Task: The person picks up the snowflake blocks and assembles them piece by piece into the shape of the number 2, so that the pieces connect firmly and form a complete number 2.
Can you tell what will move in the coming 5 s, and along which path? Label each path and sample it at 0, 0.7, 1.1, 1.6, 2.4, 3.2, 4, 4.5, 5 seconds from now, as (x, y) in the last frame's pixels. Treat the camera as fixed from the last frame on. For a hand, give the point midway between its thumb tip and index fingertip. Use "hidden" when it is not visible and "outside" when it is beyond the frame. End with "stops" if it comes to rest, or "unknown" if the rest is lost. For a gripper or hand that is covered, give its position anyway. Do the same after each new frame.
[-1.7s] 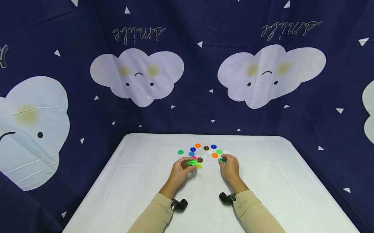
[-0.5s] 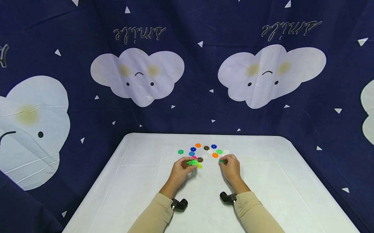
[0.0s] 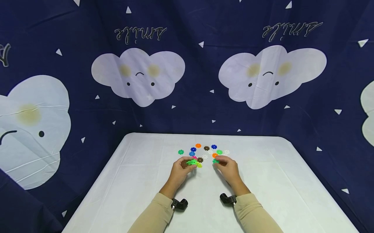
teal snowflake block: (216, 162) (207, 164) (204, 166) (204, 166) (203, 167) stops
right hand: (216, 161) (207, 165) (205, 167) (204, 167) stops

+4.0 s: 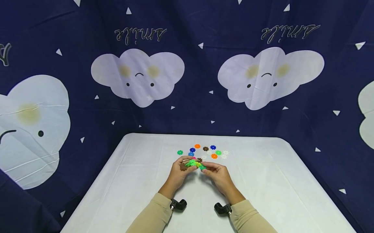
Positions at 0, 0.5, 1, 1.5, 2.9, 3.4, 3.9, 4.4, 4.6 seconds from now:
orange snowflake block: (214, 156) (214, 156) (214, 156) (214, 156) (215, 158) (215, 158) (212, 161) (207, 166) (206, 167)
right hand: (203, 167) (202, 168) (201, 169) (209, 163) (214, 157) (213, 158) (211, 161) (207, 166) (207, 167)

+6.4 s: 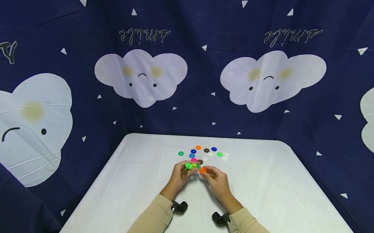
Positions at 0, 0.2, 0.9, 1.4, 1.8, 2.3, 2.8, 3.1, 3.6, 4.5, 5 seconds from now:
right hand: (203, 171) (203, 171) (204, 172) (204, 171) (204, 172) (204, 172) (203, 171) (204, 171) (205, 169) (205, 164) (204, 162)

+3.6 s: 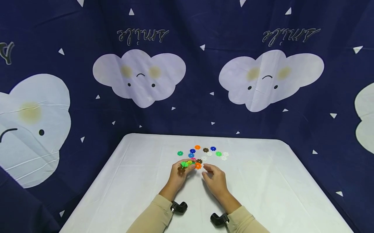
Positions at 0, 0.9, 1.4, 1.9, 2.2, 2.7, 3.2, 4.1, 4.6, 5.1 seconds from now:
brown snowflake block: (199, 161) (199, 161) (199, 161) (199, 161) (199, 161) (202, 162) (202, 162) (196, 167) stops
right hand: (204, 169) (205, 164) (203, 162) (200, 161) (199, 162) (200, 163) (201, 163) (198, 166) stops

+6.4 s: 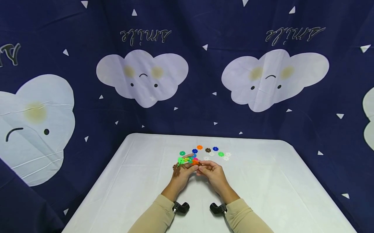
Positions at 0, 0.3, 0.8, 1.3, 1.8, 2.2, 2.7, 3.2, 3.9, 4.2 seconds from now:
white snowflake block: (206, 158) (207, 158) (207, 159) (208, 161) (208, 163) (206, 165) (202, 166) stops
right hand: (201, 165) (207, 160) (206, 159) (207, 160) (207, 163) (206, 164) (203, 166) (202, 167) (206, 164) (220, 160)

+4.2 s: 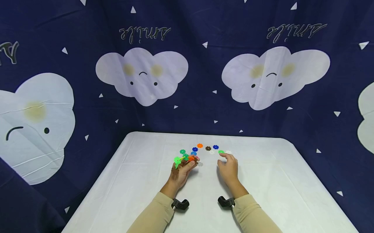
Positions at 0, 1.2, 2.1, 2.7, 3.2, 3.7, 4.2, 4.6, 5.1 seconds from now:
multicolored snowflake block chain: (178, 161) (179, 160) (185, 147) (171, 155) (172, 155) (175, 153) (176, 152) (176, 154) (175, 162)
orange snowflake block: (191, 158) (192, 159) (183, 156) (186, 155) (187, 156) (188, 157) stops
white snowflake block: (226, 157) (226, 157) (204, 162) (204, 163) (202, 165) (201, 165) (200, 166) (198, 169) (198, 169)
left hand: (196, 161) (193, 157) (187, 155) (188, 157) (188, 158) (191, 157) (193, 157) stops
right hand: (220, 158) (224, 156) (204, 163) (205, 163) (201, 165) (201, 166) (199, 167) (198, 169) (198, 170)

